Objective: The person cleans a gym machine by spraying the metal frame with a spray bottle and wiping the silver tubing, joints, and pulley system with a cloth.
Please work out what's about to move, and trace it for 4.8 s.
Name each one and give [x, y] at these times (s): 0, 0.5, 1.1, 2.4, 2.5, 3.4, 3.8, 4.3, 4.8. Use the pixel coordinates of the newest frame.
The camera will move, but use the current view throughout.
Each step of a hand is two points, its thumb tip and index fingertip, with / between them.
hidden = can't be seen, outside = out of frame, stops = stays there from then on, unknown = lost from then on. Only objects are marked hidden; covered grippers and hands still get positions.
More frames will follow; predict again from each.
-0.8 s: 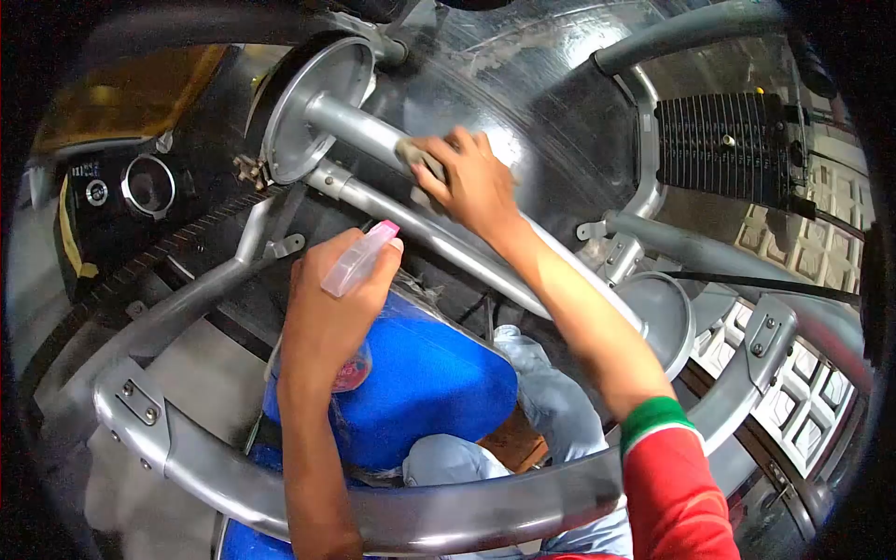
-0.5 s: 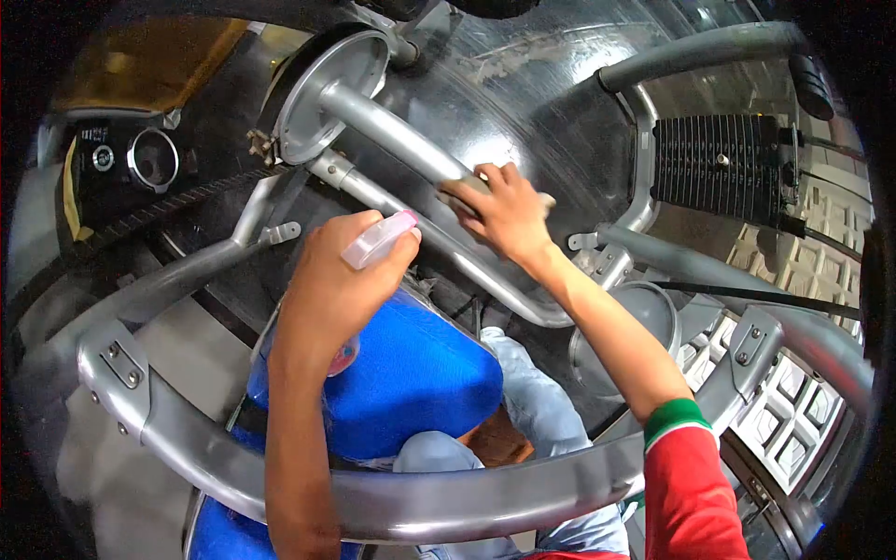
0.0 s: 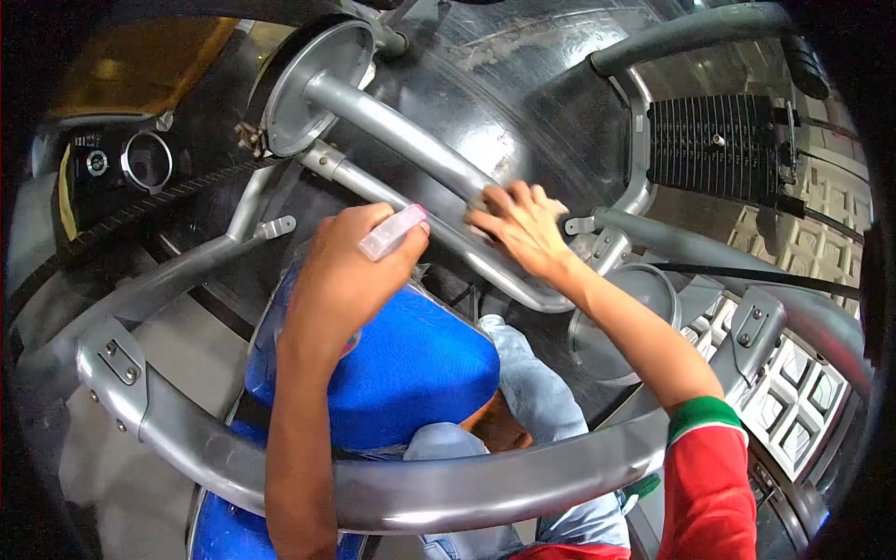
clear spray bottle with pink nozzle: [371, 274] [386, 278] [398, 284] [410, 295] [417, 297] [438, 303] [453, 316] [555, 297] [565, 282]
beige cleaning cloth: [487, 213] [447, 162] [461, 169] [485, 206] [488, 194] [584, 270] [525, 225] [543, 216] [574, 272]
left hand: [423, 225]/[389, 250] [438, 236]/[408, 256] [457, 245]/[425, 267] [464, 267]/[433, 282] [470, 261]/[438, 279] [495, 272]/[461, 293] [504, 291]/[472, 303] [605, 256]/[583, 272] [607, 249]/[589, 263]
right hand: [487, 231]/[469, 214] [442, 140]/[451, 132] [447, 147]/[469, 146] [484, 218]/[478, 185] [481, 199]/[489, 172] [575, 261]/[584, 252] [523, 230]/[540, 208] [545, 240]/[553, 217] [575, 239]/[571, 248]

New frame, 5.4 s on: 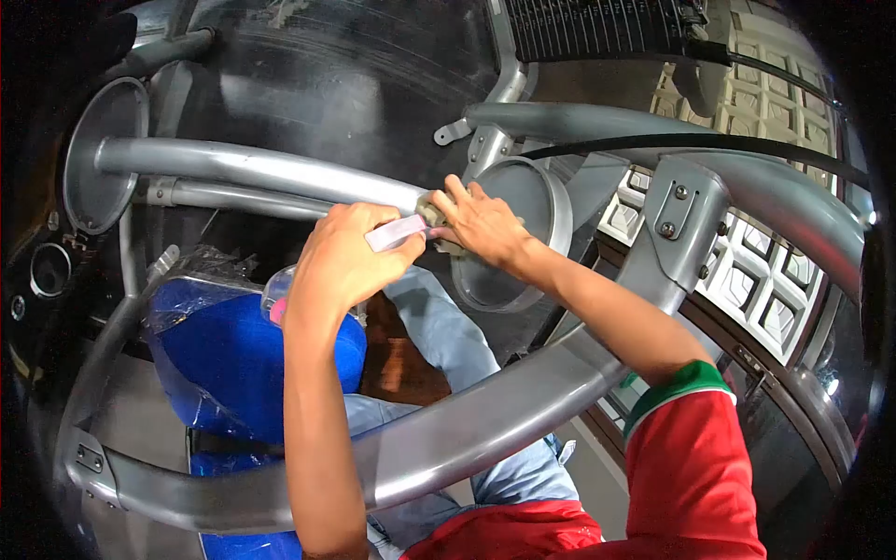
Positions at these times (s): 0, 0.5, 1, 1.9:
clear spray bottle with pink nozzle: [343, 266] [407, 278] [448, 281] [402, 270]
beige cleaning cloth: [438, 224] [488, 206] [531, 200] hidden
left hand: [417, 235]/[395, 242] [468, 268]/[450, 263] [485, 266]/[465, 268] [458, 243]/[438, 247]
right hand: [437, 232]/[436, 199] [494, 217]/[484, 184] [524, 190]/[521, 165] [477, 190]/[475, 186]

